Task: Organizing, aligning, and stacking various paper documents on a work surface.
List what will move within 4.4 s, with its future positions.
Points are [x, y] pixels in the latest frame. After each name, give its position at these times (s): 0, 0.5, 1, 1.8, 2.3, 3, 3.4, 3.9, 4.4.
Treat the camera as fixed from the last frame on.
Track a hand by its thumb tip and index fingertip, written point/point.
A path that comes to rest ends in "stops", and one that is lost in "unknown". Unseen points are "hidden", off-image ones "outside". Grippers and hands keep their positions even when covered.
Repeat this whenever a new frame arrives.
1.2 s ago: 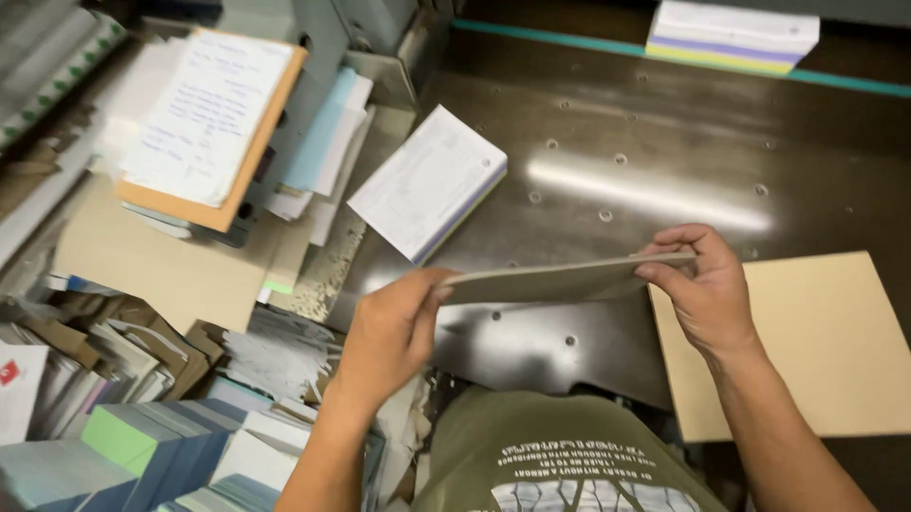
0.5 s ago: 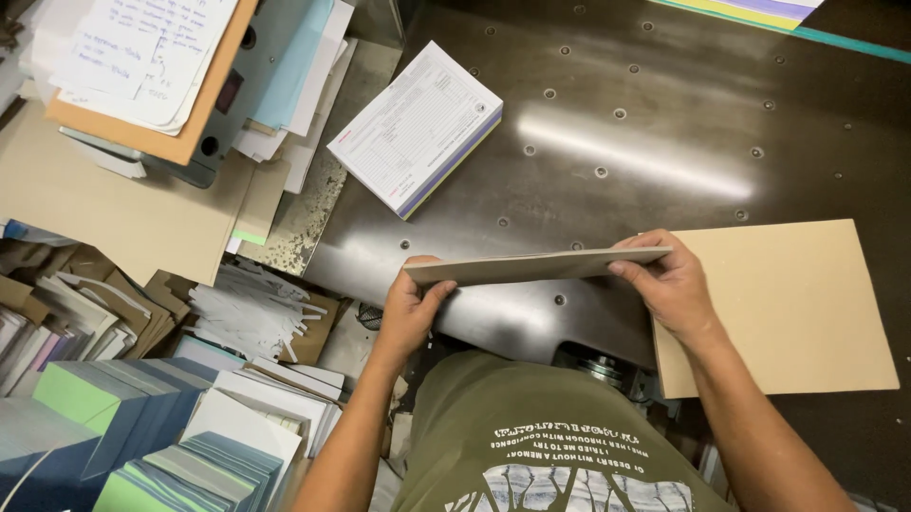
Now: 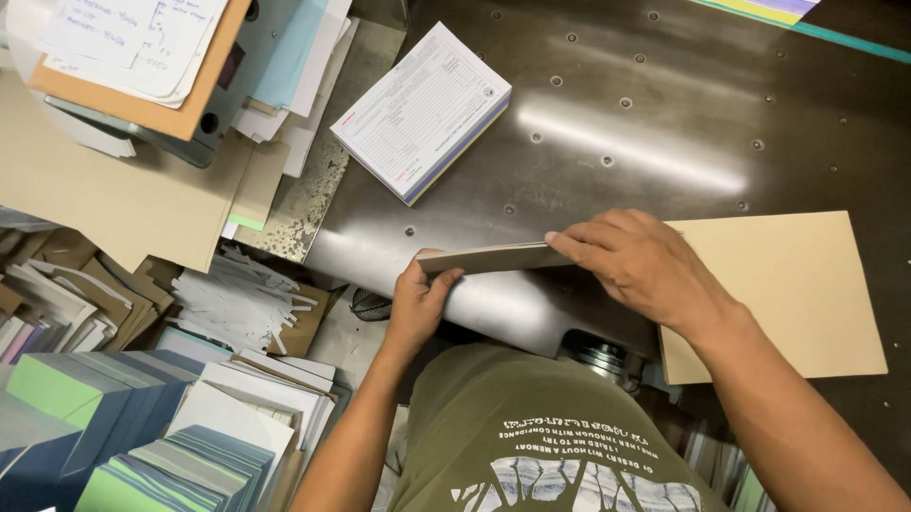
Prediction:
narrow beige cardboard piece: [541, 256] [545, 248] [628, 225] [581, 238] [753, 54] hidden hidden hidden hidden
left hand: [459, 270]/[455, 264] [463, 265]/[459, 252] [485, 272]/[497, 258] [503, 285]/[498, 272] [632, 55]/[641, 39] outside outside outside outside
right hand: [594, 261]/[555, 237] [568, 248]/[538, 219] [664, 244]/[667, 229] [715, 208]/[695, 207] [874, 106]/[864, 92] outside outside outside outside

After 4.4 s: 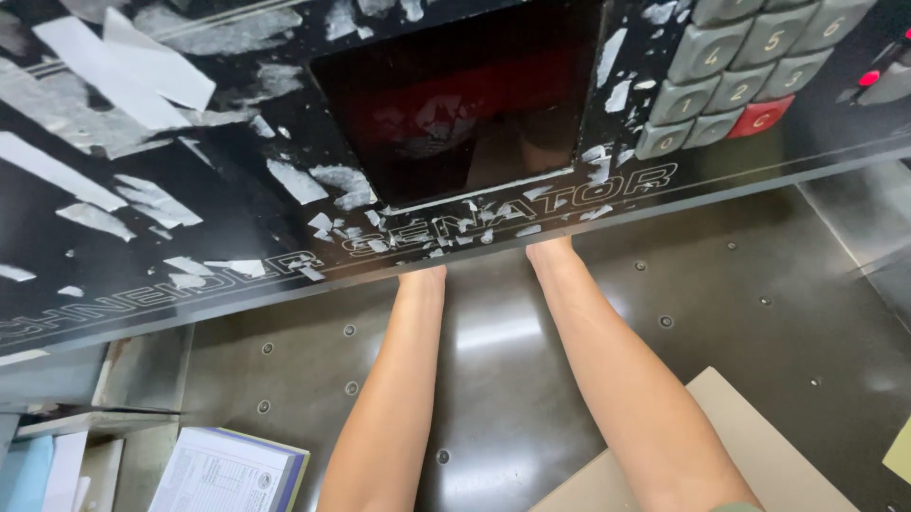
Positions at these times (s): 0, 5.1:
left hand: [395, 210]/[414, 193] outside
right hand: [552, 179]/[541, 172] outside

